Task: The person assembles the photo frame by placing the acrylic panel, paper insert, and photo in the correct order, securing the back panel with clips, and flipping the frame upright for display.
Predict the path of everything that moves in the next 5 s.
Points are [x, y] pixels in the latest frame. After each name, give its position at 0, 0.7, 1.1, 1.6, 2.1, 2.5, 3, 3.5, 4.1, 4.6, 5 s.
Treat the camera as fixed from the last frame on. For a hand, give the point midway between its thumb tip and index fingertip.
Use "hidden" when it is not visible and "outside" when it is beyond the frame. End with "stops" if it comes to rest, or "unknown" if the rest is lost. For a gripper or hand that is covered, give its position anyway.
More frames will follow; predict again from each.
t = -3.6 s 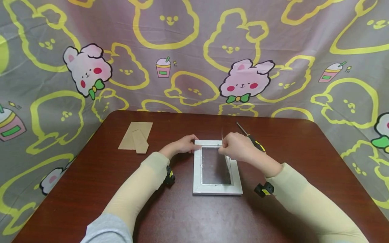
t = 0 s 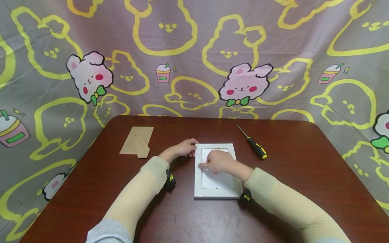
left hand: [198, 147] [199, 147] [199, 147] [199, 148] [202, 148] [202, 149] [202, 149] [202, 149] [200, 149] [193, 146] [159, 134]
right hand: [205, 169] [208, 174] [211, 174] [211, 173] [211, 173] [220, 150] [233, 143] [228, 147] stops

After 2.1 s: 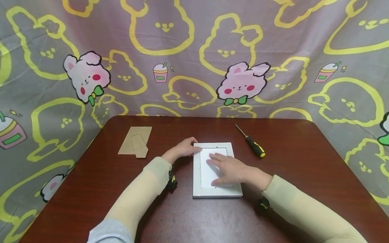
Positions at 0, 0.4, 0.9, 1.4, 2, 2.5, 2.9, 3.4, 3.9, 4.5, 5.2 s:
left hand: [200, 148] [200, 148] [200, 148] [200, 148] [199, 148] [191, 145] [157, 134] [134, 134] [140, 137] [138, 135] [137, 134]
right hand: [209, 172] [218, 149] [231, 142] [227, 146] stops

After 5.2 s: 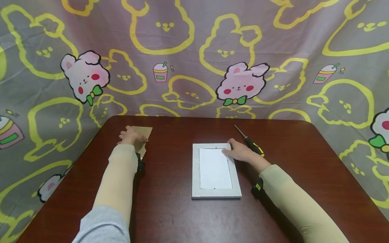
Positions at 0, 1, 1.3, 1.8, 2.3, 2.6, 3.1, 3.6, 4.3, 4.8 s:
brown cardboard back panel with stand: [135, 140] [135, 140] [134, 140] [133, 139] [133, 140] [133, 142] [141, 138] [157, 139] [189, 158] [203, 167]
left hand: [137, 133] [135, 133] [133, 132] [133, 135] [126, 134] [126, 134] [130, 133] [146, 136] [178, 152] [193, 161]

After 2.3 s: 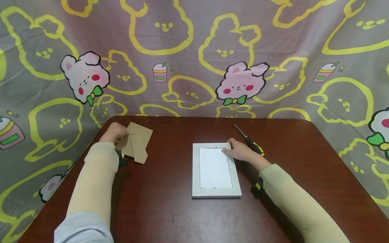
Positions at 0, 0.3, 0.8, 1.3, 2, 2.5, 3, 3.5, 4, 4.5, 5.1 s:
brown cardboard back panel with stand: [134, 140] [134, 142] [141, 138] [158, 139] [189, 157] [203, 167] [212, 168] stops
left hand: [126, 134] [126, 134] [131, 133] [147, 136] [179, 152] [193, 160] [202, 162] [203, 162] [202, 162] stops

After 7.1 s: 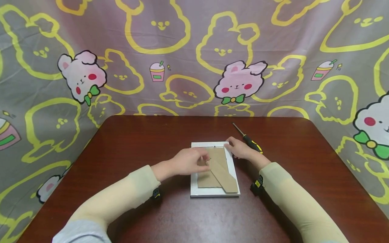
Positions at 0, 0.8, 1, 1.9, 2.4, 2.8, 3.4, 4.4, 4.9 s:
left hand: [209, 167] [214, 179] [213, 178] [220, 177] [220, 177] [220, 177] [218, 164] [201, 149] [201, 150]

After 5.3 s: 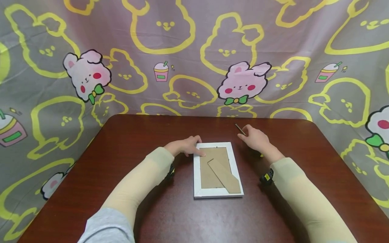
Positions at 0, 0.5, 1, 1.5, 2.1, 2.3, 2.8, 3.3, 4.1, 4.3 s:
black and yellow screwdriver: [250, 140] [250, 140] [251, 141] [251, 141] [255, 133] [257, 133] [264, 146] [263, 165] [261, 170] [259, 170]
left hand: [203, 150] [203, 150] [203, 150] [203, 150] [203, 150] [203, 150] [203, 150] [203, 149] [209, 163] [209, 163]
right hand: [241, 134] [250, 132] [250, 139] [249, 141] [254, 133] [255, 133] [257, 141] [254, 163] [252, 169] [251, 170]

